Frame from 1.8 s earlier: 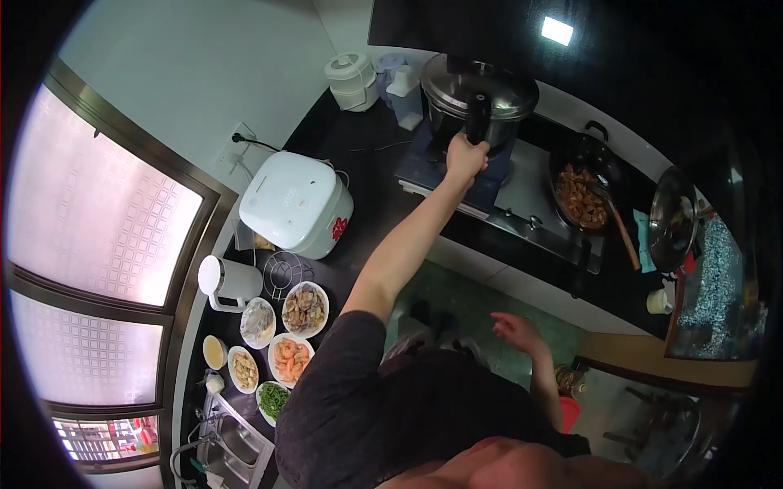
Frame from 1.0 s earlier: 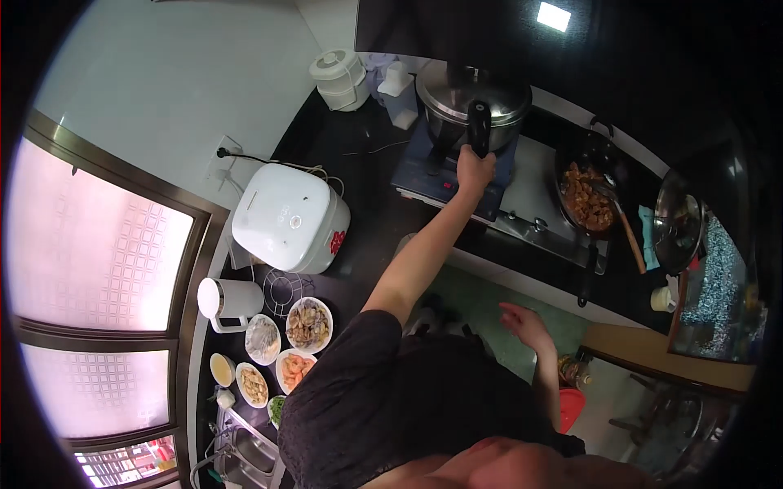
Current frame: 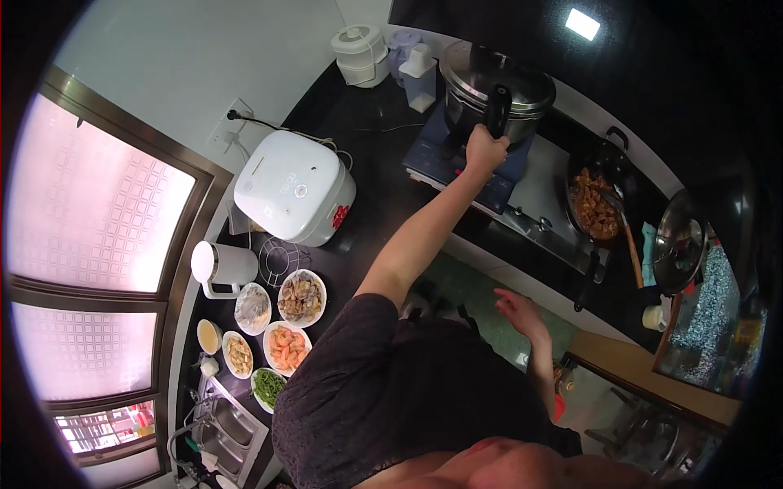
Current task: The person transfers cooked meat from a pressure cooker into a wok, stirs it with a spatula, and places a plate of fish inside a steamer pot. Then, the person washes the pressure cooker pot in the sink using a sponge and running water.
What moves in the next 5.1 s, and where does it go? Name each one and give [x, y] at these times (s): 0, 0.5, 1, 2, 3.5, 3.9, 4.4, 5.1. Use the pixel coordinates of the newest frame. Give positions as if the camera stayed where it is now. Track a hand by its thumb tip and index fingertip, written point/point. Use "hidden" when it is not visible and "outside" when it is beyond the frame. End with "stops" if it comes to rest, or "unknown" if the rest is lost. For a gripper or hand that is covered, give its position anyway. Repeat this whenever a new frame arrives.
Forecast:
left hand: [505, 140]/[495, 136] [507, 146]/[497, 143] [484, 146]/[486, 154] [420, 210]/[433, 188] [432, 185]/[446, 163] stops
right hand: [499, 305]/[497, 291] [500, 305]/[498, 292] [492, 282]/[490, 269] [465, 221]/[475, 191] [470, 285]/[477, 264] [469, 288]/[475, 268] stops

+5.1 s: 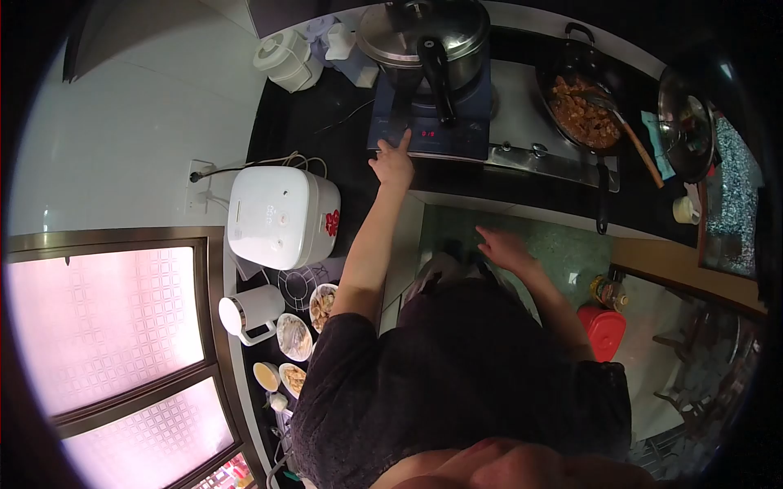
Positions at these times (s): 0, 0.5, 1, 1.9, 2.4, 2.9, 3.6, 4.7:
left hand: [401, 158]/[406, 133] [401, 155]/[407, 131] [402, 155]/[407, 129] [402, 158]/[408, 131] [402, 159]/[407, 131] [401, 158]/[405, 130] [397, 283]/[416, 264] [326, 445]/[325, 438]
right hand: [481, 247]/[479, 228] [482, 249]/[480, 229] [482, 251]/[480, 232] [483, 251]/[481, 232] [482, 252]/[480, 234] [481, 252]/[480, 235] [395, 286]/[385, 275] [314, 317]/[314, 317]

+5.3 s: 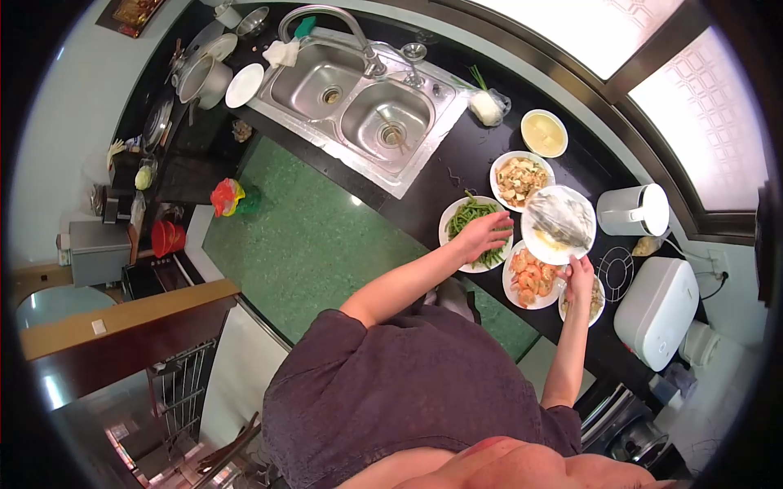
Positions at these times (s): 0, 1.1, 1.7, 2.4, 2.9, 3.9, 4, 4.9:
white plate of fish: [559, 225] [347, 129] [333, 109] [295, 86] [278, 95] [236, 103] [237, 102] [246, 104]
clear plastic wrap: [559, 221] [372, 133] [355, 119] [312, 104] [315, 96] [357, 110] stops
left hand: [498, 214]/[509, 216] [309, 141]/[319, 134] [303, 130]/[317, 123] [280, 110]/[289, 104] [258, 110]/[270, 106] [215, 122]/[226, 117] [216, 121]/[227, 116] [224, 120]/[234, 118]
right hand: [570, 256]/[569, 247] [394, 155]/[394, 152] [365, 111]/[365, 114] [306, 115]/[308, 113] [306, 60]/[306, 61] [396, 135]/[400, 136] [405, 144]/[409, 147] [401, 145]/[408, 143]

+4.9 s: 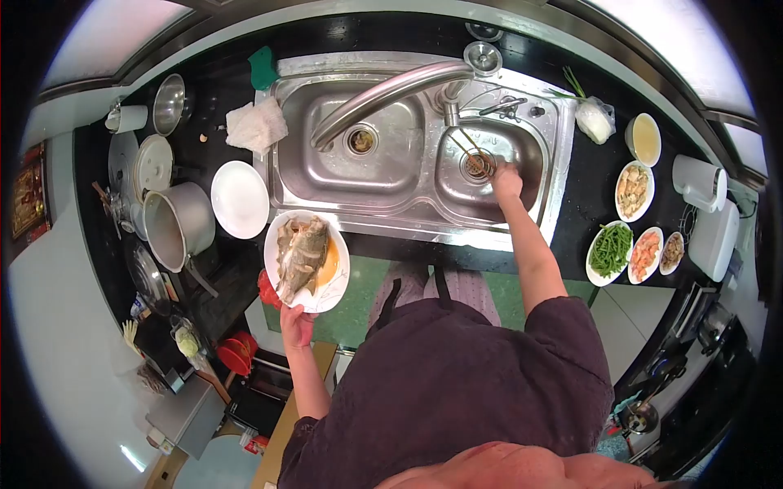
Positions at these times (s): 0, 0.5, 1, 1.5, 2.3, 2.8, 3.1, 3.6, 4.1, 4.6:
white plate of fish: [307, 260] [314, 260] [310, 259] [292, 263] [285, 267] [282, 259] [294, 249] [360, 249] [624, 292] [683, 311]
pair of wooden chopsticks: [472, 149] [462, 151] [475, 114] [367, 152] [352, 144] [375, 143] [456, 134] [490, 171] [627, 304] [662, 356]
left hand: [300, 304]/[294, 278] [305, 306]/[300, 280] [301, 305]/[298, 280] [287, 310]/[285, 286] [283, 313]/[282, 290] [277, 305]/[275, 282] [277, 295]/[280, 267] [315, 293]/[325, 255] [599, 333]/[602, 287] [681, 317]/[681, 310]
right hand: [495, 175]/[500, 168] [471, 160]/[473, 155] [479, 125]/[478, 120] [359, 162]/[358, 154] [340, 148]/[345, 142] [365, 148]/[372, 143] [464, 131]/[461, 128] [524, 178]/[514, 169] [594, 288]/[589, 280] [665, 364]/[663, 358]

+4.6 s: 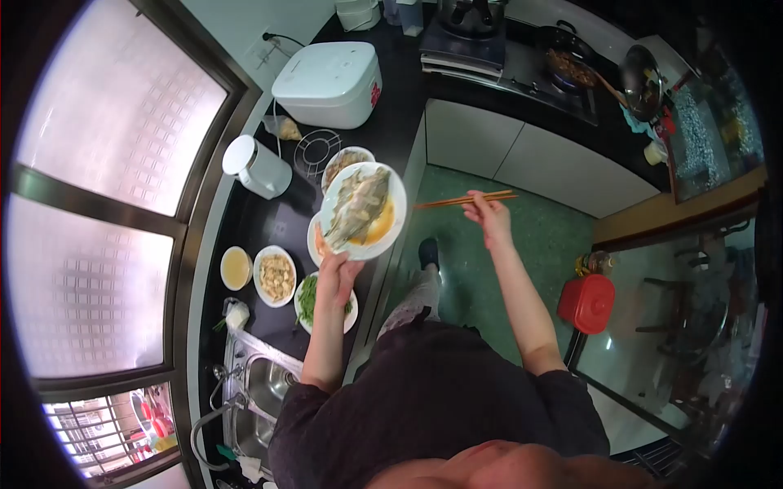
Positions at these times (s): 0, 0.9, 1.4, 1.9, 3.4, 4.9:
steel pressure cooker lid: outside outside outside outside outside [371, 20]
white plate of fish: [363, 210] [411, 90] stops
pair of wooden chopsticks: [465, 199] [472, 47] [400, 52] [404, 48] [406, 11] [416, 36]
round wire steamer rack: [318, 154] [318, 154] [318, 154] [315, 147] [298, 132] [348, 37]
left hand: [345, 252]/[347, 237] [408, 103]/[409, 103] [401, 110]/[396, 112] [340, 148]/[320, 144] [327, 132]/[311, 126] [373, 57]/[357, 40]
right hand: [479, 193]/[471, 193] [475, 49]/[473, 43] [399, 52]/[398, 52] [395, 59]/[395, 59] [447, 4]/[450, 4] [412, 55]/[405, 47]

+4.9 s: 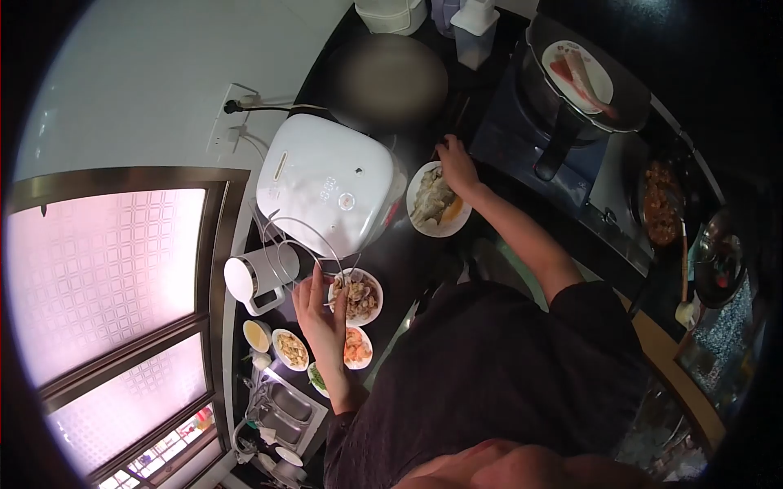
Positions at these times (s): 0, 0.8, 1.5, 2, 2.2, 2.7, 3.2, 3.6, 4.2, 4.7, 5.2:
white plate of fish: [438, 199] [438, 199] [438, 199] [438, 199] [438, 199] [438, 199] [438, 199] [438, 199] [438, 199] [439, 199] [468, 241]
pair of wooden chopsticks: [455, 128] [425, 132] [440, 122] [404, 106] [405, 89] [502, 82] [576, 88] [577, 93] [585, 81] stops
left hand: [343, 292]/[318, 265] [324, 278]/[313, 263] [331, 262]/[319, 250] [315, 280]/[306, 271] [312, 281]/[304, 272] [314, 283]/[306, 272] [321, 295]/[313, 283] [326, 300]/[318, 287] [428, 271]/[429, 259] [417, 248]/[411, 236] [400, 280]/[399, 265]
right hand: [447, 155]/[439, 139] [416, 145]/[418, 143] [407, 138]/[409, 135] [401, 120]/[400, 115] [402, 112]/[403, 109] [604, 56]/[599, 47] [573, 48]/[572, 42] [566, 39]/[567, 37] [536, 242]/[522, 243] [472, 195]/[471, 188] [508, 232]/[499, 224]

